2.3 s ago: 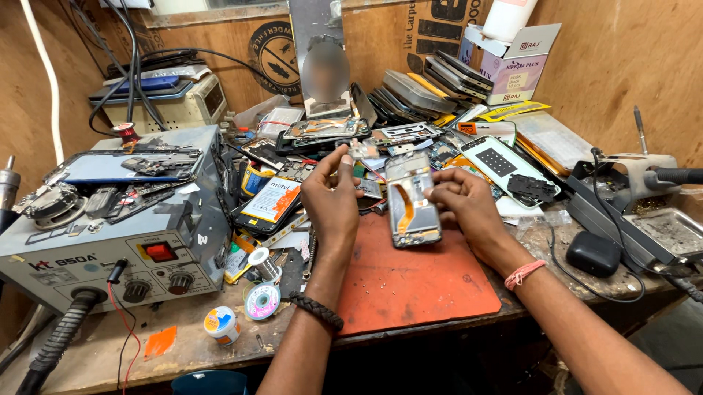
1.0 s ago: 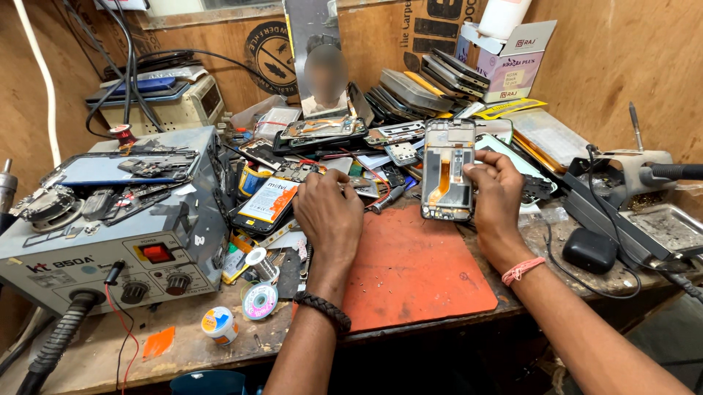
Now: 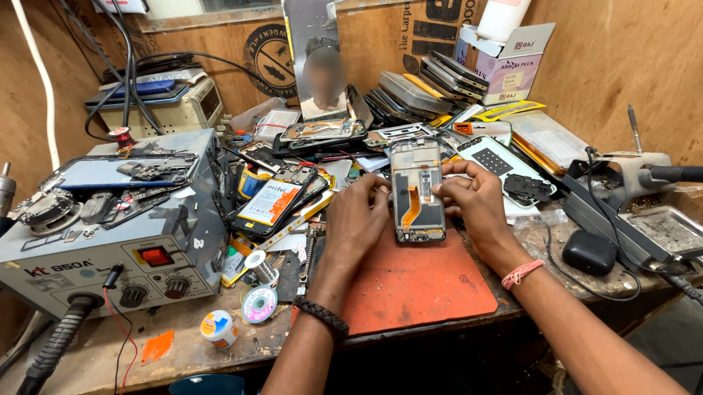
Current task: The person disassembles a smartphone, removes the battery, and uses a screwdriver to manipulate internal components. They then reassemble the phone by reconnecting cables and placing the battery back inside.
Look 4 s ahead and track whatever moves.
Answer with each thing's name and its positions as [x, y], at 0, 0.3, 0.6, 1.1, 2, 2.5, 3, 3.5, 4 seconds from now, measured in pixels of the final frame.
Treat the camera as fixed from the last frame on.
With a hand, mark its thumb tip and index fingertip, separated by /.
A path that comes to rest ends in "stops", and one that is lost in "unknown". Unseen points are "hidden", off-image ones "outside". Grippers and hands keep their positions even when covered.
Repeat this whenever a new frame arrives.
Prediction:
opened smartphone frame with orange flex cable: [417, 191] [412, 194] [416, 194] [417, 196] [417, 199] [416, 201] [442, 184] [412, 238] [409, 244]
left hand: [382, 189]/[385, 184] [377, 175]/[382, 176] [398, 184]/[392, 180] [399, 185]/[397, 181] [416, 204]/[416, 174] [417, 207]/[415, 195] [366, 158]/[359, 152] [298, 162]/[320, 158] [325, 164]/[334, 169]
right hand: [439, 186]/[441, 172] [432, 190]/[435, 175] [442, 186]/[439, 174] [427, 185]/[432, 173] [433, 182]/[432, 174] [430, 183]/[431, 174] [456, 165]/[451, 157] [413, 213]/[401, 206] [415, 218]/[407, 208]

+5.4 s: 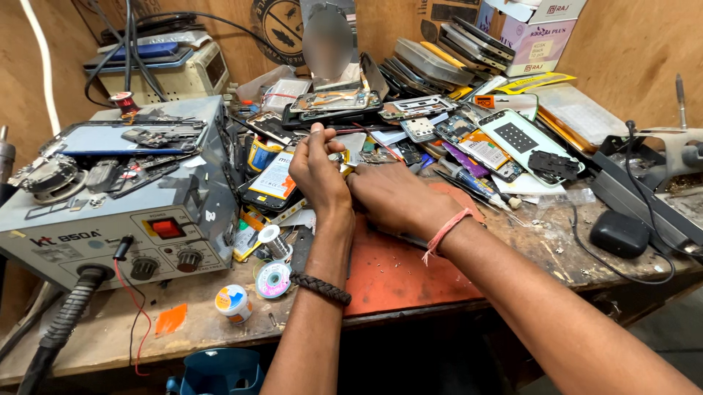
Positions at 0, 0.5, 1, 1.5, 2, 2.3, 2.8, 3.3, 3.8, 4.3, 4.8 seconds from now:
opened smartphone frame with orange flex cable: hidden hidden [412, 239] [412, 239] [412, 239] [412, 239] [435, 220] [445, 199] [443, 206] [436, 186] [437, 185]
small thin metal blade: hidden [364, 166] [390, 166] [419, 166] [451, 166] [451, 178] [453, 180] [455, 181] [457, 183] [448, 172] [448, 173]
left hand: [314, 127]/[333, 133] [313, 126]/[336, 132] [307, 125]/[331, 133] [306, 126]/[329, 134] [429, 160]/[415, 172] [418, 151]/[388, 173] [419, 170]/[381, 200] [461, 201]/[417, 159] [433, 188]/[424, 157] [428, 168]/[419, 134] [435, 165]/[426, 140]
right hand: [369, 202]/[366, 198] [365, 206]/[364, 197] [366, 206]/[356, 199] [369, 198]/[368, 187] [464, 168]/[465, 161] [465, 188]/[460, 178] [451, 199]/[456, 194] [465, 183]/[475, 178] [464, 183]/[468, 174] [458, 181]/[460, 168] [456, 180]/[458, 165]

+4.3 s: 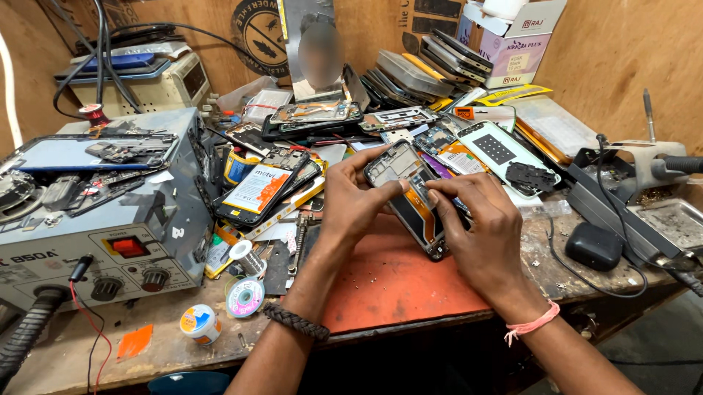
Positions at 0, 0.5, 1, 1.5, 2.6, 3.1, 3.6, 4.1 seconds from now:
small thin metal blade: [422, 188] [422, 188] [416, 190] [418, 186] [406, 183] stops
left hand: [403, 183]/[395, 148] [410, 180]/[402, 155] [411, 171]/[398, 158] [402, 172]/[400, 161] [398, 171]/[398, 163] stops
right hand: [432, 197]/[433, 184] [430, 196]/[431, 180] [424, 202]/[425, 185] [427, 193]/[427, 179] [419, 191]/[414, 178] stops

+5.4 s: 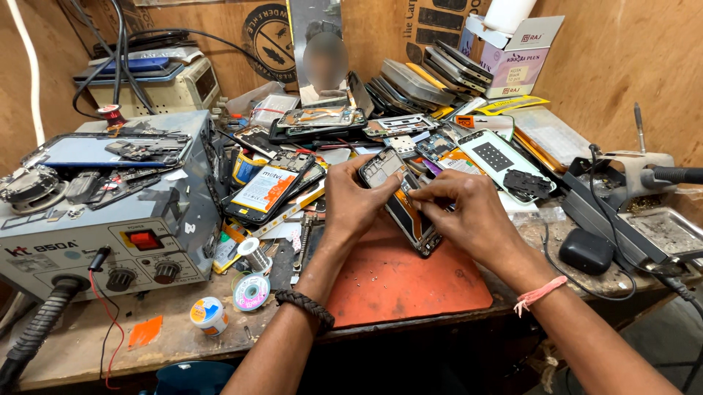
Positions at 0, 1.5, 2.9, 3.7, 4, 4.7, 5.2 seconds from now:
opened smartphone frame with orange flex cable: [402, 203] [403, 203] [402, 201] [406, 201] [407, 201] [414, 210] [415, 210]
small thin metal blade: [406, 196] [416, 209] [417, 210] [439, 190] hidden hidden hidden
left hand: [399, 175]/[392, 166] [399, 175]/[393, 166] [399, 173]/[393, 165] [399, 172]/[394, 166] [400, 175]/[385, 147] [408, 186]/[398, 180] [413, 206]/[406, 191]
right hand: [416, 202]/[414, 193] [427, 216]/[422, 205] [430, 219]/[426, 208] [439, 208]/[438, 192] [432, 187]/[431, 186] [428, 190]/[429, 187] [429, 192]/[429, 189]

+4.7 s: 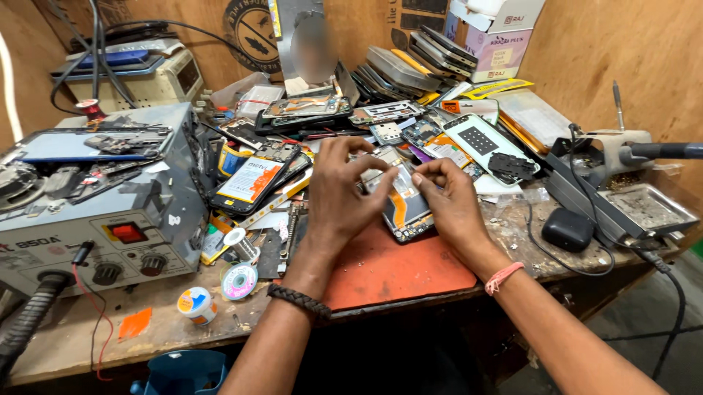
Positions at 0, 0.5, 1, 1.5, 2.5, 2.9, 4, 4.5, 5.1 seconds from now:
opened smartphone frame with orange flex cable: [400, 196] [401, 196] [403, 198] [404, 200] [404, 208] stops
small thin metal blade: hidden hidden hidden hidden [420, 190] [407, 202] stops
left hand: [392, 172]/[383, 167] [398, 193]/[391, 178] [402, 192]/[394, 186] [404, 192]/[397, 189] stops
right hand: [414, 177]/[414, 174] [414, 179]/[415, 176] [412, 180]/[414, 179] [412, 181]/[414, 181] [432, 189]/[427, 181] [423, 208]/[416, 199] [432, 211]/[410, 201] [432, 210]/[417, 205] [435, 210]/[422, 204]

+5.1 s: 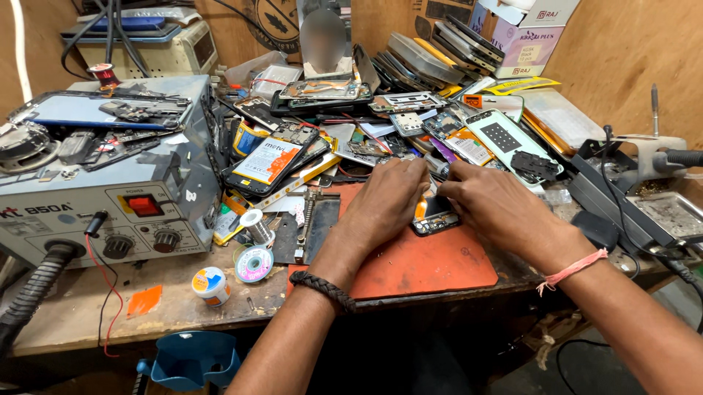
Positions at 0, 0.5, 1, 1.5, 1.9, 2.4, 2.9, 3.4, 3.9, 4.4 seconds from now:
opened smartphone frame with orange flex cable: [428, 202] [429, 200] [428, 200] [429, 202] [427, 202] [424, 201] [420, 193] [428, 194] [434, 176] [431, 175]
left hand: [427, 182]/[420, 181] [428, 184]/[420, 181] [426, 184]/[424, 173] [429, 191]/[427, 187] [428, 184]/[424, 181] [425, 173]/[421, 169] [376, 157]/[365, 163] [426, 179]/[414, 164] [427, 177]/[427, 171] [421, 175]/[425, 171]
right hand: [459, 203]/[445, 196] [462, 202]/[452, 197] [455, 200]/[452, 193] [445, 198]/[445, 195] [446, 200]/[446, 197] [446, 199]/[447, 196] [474, 185]/[468, 179] [421, 219]/[451, 187] [426, 214]/[448, 160] [425, 214]/[445, 157]

